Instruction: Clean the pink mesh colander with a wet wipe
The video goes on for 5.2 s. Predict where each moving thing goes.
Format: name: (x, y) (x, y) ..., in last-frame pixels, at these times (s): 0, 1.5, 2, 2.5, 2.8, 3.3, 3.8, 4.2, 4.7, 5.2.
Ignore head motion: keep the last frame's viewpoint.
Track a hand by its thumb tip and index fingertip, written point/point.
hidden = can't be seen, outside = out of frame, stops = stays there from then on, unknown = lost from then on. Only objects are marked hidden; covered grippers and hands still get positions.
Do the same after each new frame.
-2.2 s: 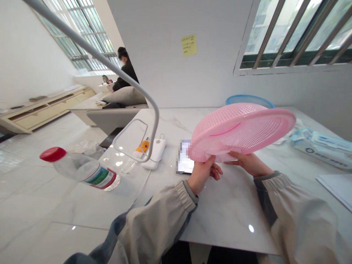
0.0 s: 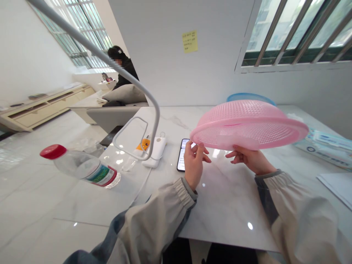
pink mesh colander: (247, 127) (246, 123) (247, 127) (249, 127) (248, 127) (238, 127) (248, 129) stops
white wet wipe: hidden (237, 146) (238, 150) (238, 151) (238, 150) (241, 149) (244, 151) (244, 152) (250, 149) (246, 150)
left hand: (202, 141)/(200, 142) (216, 149)/(215, 166) (229, 163)/(225, 177) (230, 165)/(226, 178) (230, 163)/(225, 177) (216, 154)/(218, 173) (218, 155)/(219, 175) (221, 156)/(219, 172) (219, 155)/(218, 171) (228, 162)/(225, 178)
right hand: (232, 145)/(228, 147) (239, 140)/(241, 137) (241, 140)/(240, 132) (241, 141)/(240, 133) (240, 141)/(243, 134) (244, 142)/(252, 132) (245, 143)/(251, 132) (246, 143)/(251, 135) (252, 142)/(259, 135) (247, 142)/(251, 133)

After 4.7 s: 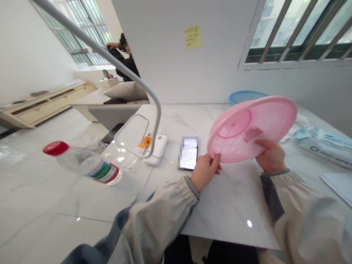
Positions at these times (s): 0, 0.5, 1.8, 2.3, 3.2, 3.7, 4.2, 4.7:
pink mesh colander: (251, 128) (253, 127) (261, 125) (265, 131) (259, 135) (259, 136) (254, 138) (264, 134)
white wet wipe: (253, 148) (249, 149) (252, 147) (265, 146) (262, 151) (259, 153) (257, 154) (263, 151)
left hand: (221, 154)/(220, 170) (231, 161)/(227, 177) (230, 158)/(226, 170) (221, 151)/(216, 157) (226, 159)/(221, 166) (230, 167)/(225, 172) (233, 176)/(226, 181) (228, 159)/(219, 163)
right hand: (255, 141)/(262, 134) (250, 141)/(254, 132) (254, 140)/(261, 130) (268, 139)/(278, 135) (265, 144)/(272, 143) unknown

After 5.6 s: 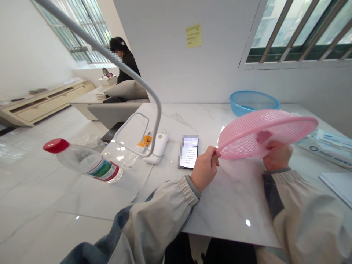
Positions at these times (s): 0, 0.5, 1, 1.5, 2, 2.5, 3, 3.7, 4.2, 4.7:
pink mesh colander: (264, 133) (263, 133) (262, 134) (261, 129) (255, 131) (263, 127) (261, 132) (258, 130) stops
white wet wipe: (262, 150) (262, 150) (259, 150) (256, 150) (251, 150) (256, 147) (262, 145) (264, 143) stops
left hand: (218, 154)/(217, 158) (221, 161)/(222, 164) (223, 164)/(224, 166) (225, 164)/(225, 168) (232, 173)/(230, 178) (230, 164)/(226, 170) (222, 157)/(217, 162) (223, 158)/(220, 163) stops

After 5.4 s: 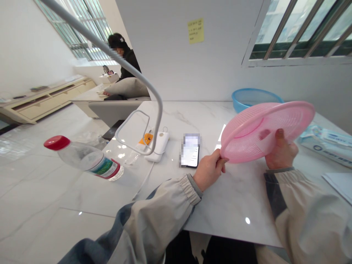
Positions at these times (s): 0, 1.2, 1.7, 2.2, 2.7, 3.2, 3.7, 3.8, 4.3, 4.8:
pink mesh colander: (265, 131) (265, 132) (263, 132) (260, 129) (260, 131) (273, 136) (258, 143) (245, 144) stops
white wet wipe: (269, 142) (267, 143) (267, 143) (267, 142) (267, 142) (266, 138) (266, 133) (265, 132) (259, 143) (258, 143)
left hand: (227, 159)/(225, 162) (233, 166)/(229, 167) (232, 165)/(228, 166) (229, 163)/(225, 166) (235, 166)/(230, 167) (243, 179)/(239, 177) (248, 182)/(240, 178) (247, 179)/(236, 180) (252, 183)/(236, 181) (251, 187)/(240, 186)
right hand: (279, 128)/(278, 130) (275, 128)/(272, 134) (274, 129)/(276, 131) unknown

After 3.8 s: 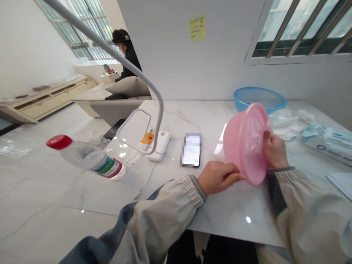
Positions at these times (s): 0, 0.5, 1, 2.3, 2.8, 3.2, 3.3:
pink mesh colander: (247, 143) (246, 144) (247, 142) hidden (257, 150) (254, 146) (247, 142)
white wet wipe: (267, 131) (260, 142) (260, 142) hidden hidden hidden hidden
left hand: (248, 179)/(238, 179) (254, 183)/(237, 181) (253, 187)/(242, 185) (243, 168)/(229, 144) (253, 190)/(235, 137) (250, 181)/(230, 140) (245, 170)/(226, 145)

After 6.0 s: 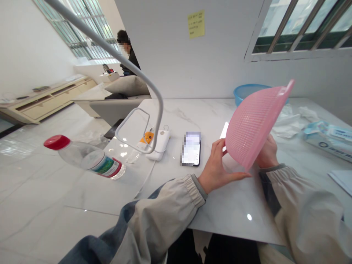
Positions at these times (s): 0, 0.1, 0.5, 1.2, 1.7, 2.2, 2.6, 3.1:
pink mesh colander: (255, 123) (256, 123) (254, 124) (257, 125) (246, 132) (253, 131) (252, 126) (248, 130)
white wet wipe: hidden hidden (266, 135) (260, 143) (259, 141) (258, 144) (255, 144) (256, 142)
left hand: (256, 183)/(233, 139) (256, 183)/(233, 140) (256, 183)/(234, 141) (254, 183)/(235, 142) (249, 182)/(217, 130) (251, 187)/(223, 135) (251, 185)/(222, 134) (250, 186)/(217, 132)

